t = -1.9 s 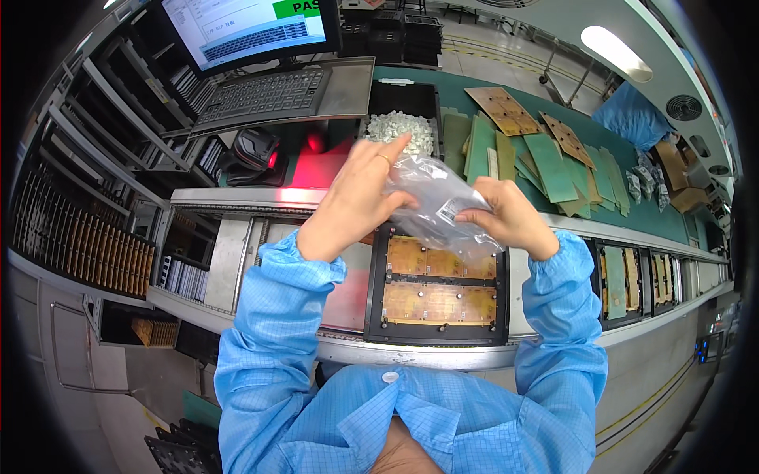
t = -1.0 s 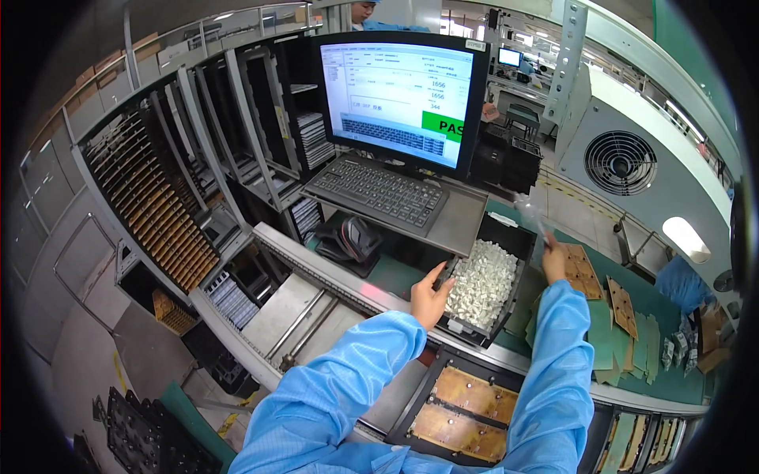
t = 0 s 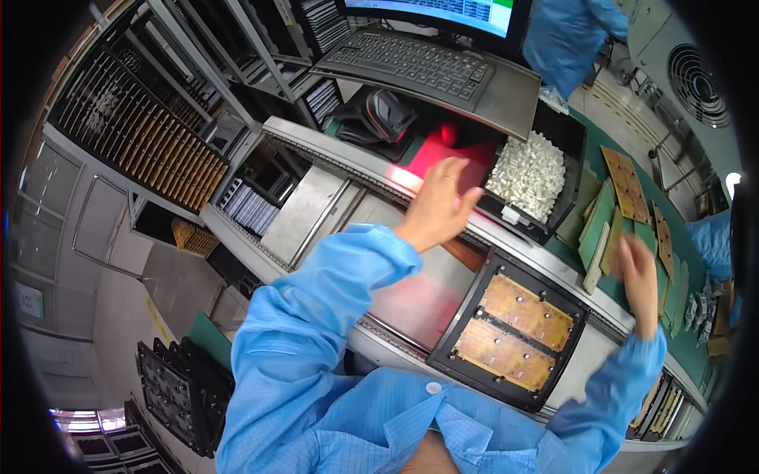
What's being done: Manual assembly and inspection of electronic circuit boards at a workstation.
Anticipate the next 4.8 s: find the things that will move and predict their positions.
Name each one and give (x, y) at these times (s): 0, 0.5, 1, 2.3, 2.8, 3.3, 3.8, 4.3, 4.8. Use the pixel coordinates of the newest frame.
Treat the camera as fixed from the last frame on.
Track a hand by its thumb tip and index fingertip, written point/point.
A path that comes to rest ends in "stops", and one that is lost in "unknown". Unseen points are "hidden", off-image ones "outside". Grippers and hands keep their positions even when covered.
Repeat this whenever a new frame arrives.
black carrier tray with two orange circuit boards: (516, 333) (497, 322) (426, 283) (422, 274) (421, 273) (436, 249) (438, 204) (448, 189) (444, 250)
left hand: (477, 192)/(459, 157) (362, 138)/(352, 106) (352, 155)/(353, 141) (370, 118)/(378, 96) (370, 116)/(378, 95) (372, 118)/(381, 97) (372, 121)/(385, 97) (371, 122)/(384, 100) (355, 124)/(364, 93)
right hand: (623, 246)/(619, 245) (560, 347)/(549, 350) (495, 316)/(484, 321) (492, 308)/(488, 302) (472, 319)/(473, 296) (492, 316)/(504, 285) (479, 249)/(492, 224) (481, 226)/(493, 204) (496, 304)/(509, 267)

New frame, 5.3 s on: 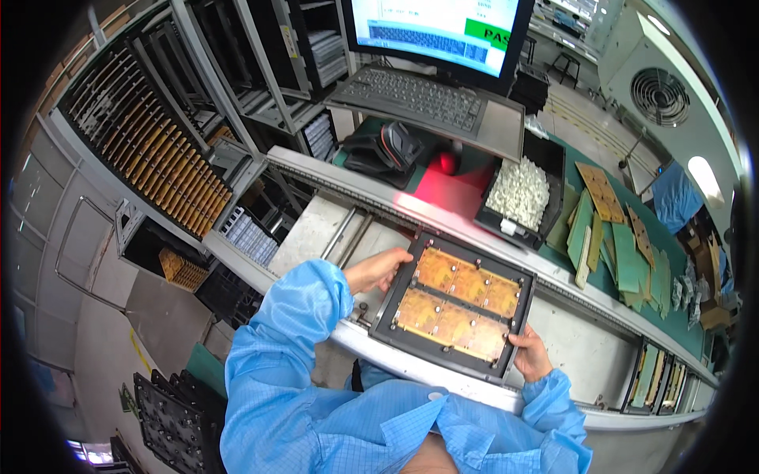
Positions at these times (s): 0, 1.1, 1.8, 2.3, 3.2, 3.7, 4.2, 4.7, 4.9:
black carrier tray with two orange circuit boards: (459, 305) (438, 297) stops
black computer mouse: (449, 156) (449, 156) (460, 155) stops
left hand: (409, 256)/(414, 267) (386, 230)/(386, 226) (394, 229)/(395, 231) (396, 230)/(397, 233) (397, 231)/(399, 237) stops
right hand: (510, 338)/(506, 315) (435, 203)/(460, 175) (442, 158)/(457, 142) (444, 159)/(459, 143) (445, 159)/(458, 143) (446, 159)/(459, 143) (441, 162)/(456, 140) stops

